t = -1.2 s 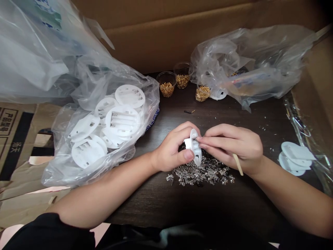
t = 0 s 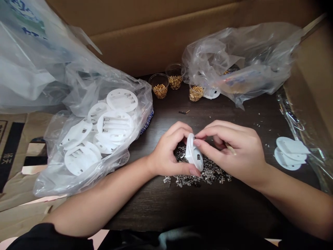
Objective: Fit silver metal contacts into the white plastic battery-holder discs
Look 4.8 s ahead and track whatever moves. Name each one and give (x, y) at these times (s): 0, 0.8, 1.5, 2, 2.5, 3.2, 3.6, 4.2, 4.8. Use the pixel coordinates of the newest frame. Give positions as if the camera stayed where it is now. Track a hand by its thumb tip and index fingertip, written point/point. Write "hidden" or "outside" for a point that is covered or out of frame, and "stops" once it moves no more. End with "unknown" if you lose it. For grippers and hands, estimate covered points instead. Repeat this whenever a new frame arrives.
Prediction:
thin wooden stick: (230, 149) (237, 164) (237, 151) (293, 114) (258, 115) (254, 121) (254, 123) (259, 123) (251, 124)
left hand: (204, 187)/(197, 144) (205, 193)/(202, 144) (205, 185)/(204, 141) (199, 184)/(200, 143) (195, 176)/(197, 146) (200, 180)/(197, 147) (200, 182)/(196, 148) (203, 187)/(199, 147) (202, 189)/(198, 148)
right hand: (197, 141)/(197, 141) (202, 144)/(197, 143) (200, 143)/(200, 148) (278, 79)/(246, 135) (266, 60)/(252, 131) (314, 61)/(244, 132) (297, 68)/(247, 134) (267, 72)/(254, 135) (272, 74)/(248, 135)

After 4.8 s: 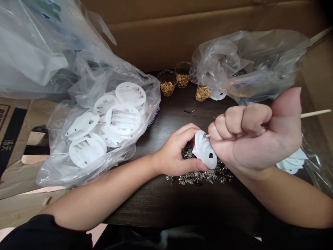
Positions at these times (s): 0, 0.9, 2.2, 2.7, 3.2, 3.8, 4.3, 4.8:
white plastic battery-holder disc: (205, 149) (198, 132) stops
thin wooden stick: (268, 123) (243, 110) (235, 105) (234, 105) (231, 103) (231, 105) stops
silver metal contact: (204, 138) (197, 125) (198, 122) (199, 123) stops
left hand: (212, 185)/(206, 146) (203, 149)/(196, 135) (204, 139)/(198, 130) (204, 141)/(198, 132) (205, 143)/(197, 133) (205, 142)/(197, 134) stops
right hand: (301, 74)/(261, 134) (301, 76)/(236, 120) (269, 63)/(231, 112) (261, 62)/(234, 110) (255, 63)/(229, 111) (252, 67)/(228, 111) (253, 68)/(228, 112) (246, 71)/(228, 113)

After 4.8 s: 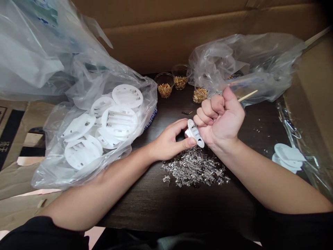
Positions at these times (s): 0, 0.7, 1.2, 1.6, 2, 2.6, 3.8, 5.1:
white plastic battery-holder disc: (195, 133) (194, 134) (195, 135) (195, 135) (194, 136) (188, 130) (193, 138) (170, 110)
thin wooden stick: (227, 108) (224, 109) (226, 111) (224, 111) (225, 112) (207, 109) (205, 122) (212, 117)
left hand: (200, 145)/(192, 137) (200, 144)/(190, 139) (200, 145)/(192, 138) (200, 146)/(190, 140) (201, 146)/(190, 140) (200, 141)/(184, 132) (204, 152)/(186, 138) (166, 109)/(173, 116)
right hand: (239, 74)/(223, 115) (220, 86)/(220, 116) (227, 83)/(225, 116) (222, 87)/(222, 117) (216, 94)/(219, 121) (190, 126)/(189, 125) (195, 136)/(195, 136) (201, 125)/(201, 124)

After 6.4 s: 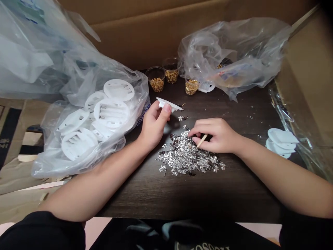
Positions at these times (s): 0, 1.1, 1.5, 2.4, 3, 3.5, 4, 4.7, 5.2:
white plastic battery-holder disc: (169, 105) (172, 107) (184, 119) (184, 130) (183, 124) (181, 122) (181, 122) (181, 122) (185, 122)
thin wooden stick: (203, 139) (204, 139) (234, 128) (199, 129) (239, 101) (208, 73) (207, 77) (207, 82) (196, 99)
silver metal contact: hidden (186, 130) (201, 117) (179, 119) (180, 116) (180, 114) (178, 114) (180, 116) hidden
left hand: (170, 105)/(170, 113) (172, 107)/(175, 114) (190, 134)/(184, 116) (193, 150)/(185, 123) (188, 143)/(183, 120) (186, 140)/(181, 121) (186, 138)/(181, 121) (189, 136)/(181, 121) (192, 143)/(184, 109)
right hand: (195, 139)/(191, 139) (190, 133)/(187, 134) (204, 120)/(202, 119) (186, 122)/(180, 121) (215, 98)/(186, 92) outside/(210, 91) outside/(204, 93) (223, 24)/(201, 98) unknown

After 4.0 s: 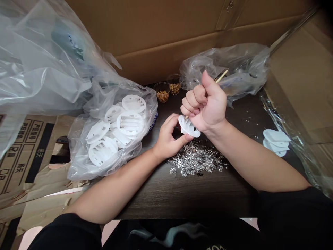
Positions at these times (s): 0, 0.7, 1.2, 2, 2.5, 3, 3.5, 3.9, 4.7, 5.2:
white plastic battery-holder disc: (189, 126) (189, 127) (192, 126) (190, 134) (189, 134) (190, 132) (179, 119) stops
thin wooden stick: (209, 92) (210, 95) (202, 108) (191, 126) (185, 129) (185, 128) (219, 131) (216, 143) (220, 158) (227, 148)
left hand: (195, 139)/(188, 126) (197, 137)/(188, 126) (200, 143)/(191, 116) (194, 136)/(189, 140) (192, 136)/(186, 143) (193, 135)/(186, 142) (181, 116)/(179, 114) (184, 117)/(183, 117) (181, 116)/(178, 117) (182, 116)/(178, 117)
right hand: (233, 51)/(207, 103) (218, 61)/(205, 107) unknown

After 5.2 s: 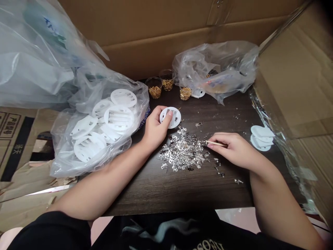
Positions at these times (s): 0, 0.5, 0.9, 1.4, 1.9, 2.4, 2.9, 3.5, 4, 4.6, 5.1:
white plastic battery-holder disc: (170, 117) (170, 118) (171, 118) (170, 119) (171, 120) (171, 120) (171, 119) (171, 119) (172, 120) (172, 124) (171, 125)
thin wooden stick: (216, 144) (218, 141) (253, 156) (217, 127) (222, 118) (215, 119) (214, 126) (202, 141) (218, 127) (201, 109) (184, 124)
silver metal contact: hidden (209, 141) (238, 153) (205, 126) (207, 124) (207, 124) (207, 124) (207, 124) hidden hidden hidden
silver metal contact: hidden hidden hidden hidden hidden hidden hidden hidden (200, 131) (180, 111) (175, 121)
left hand: (173, 112)/(170, 113) (173, 113)/(170, 114) (173, 113)/(171, 114) (172, 113)/(169, 116) (173, 114)/(170, 118) (172, 114)/(171, 113) (172, 114)/(172, 112) (172, 114)/(172, 112) (172, 114)/(173, 113) (164, 108)/(175, 118) (161, 109)/(174, 119)
right hand: (208, 144)/(209, 148) (212, 142)/(213, 147) (240, 151)/(239, 155) (208, 128)/(207, 131) (213, 120)/(214, 124) (208, 120)/(207, 122) (207, 130)/(205, 129) (200, 141)/(197, 143) (202, 133)/(203, 132) (185, 114)/(185, 113) (181, 123)/(176, 123)

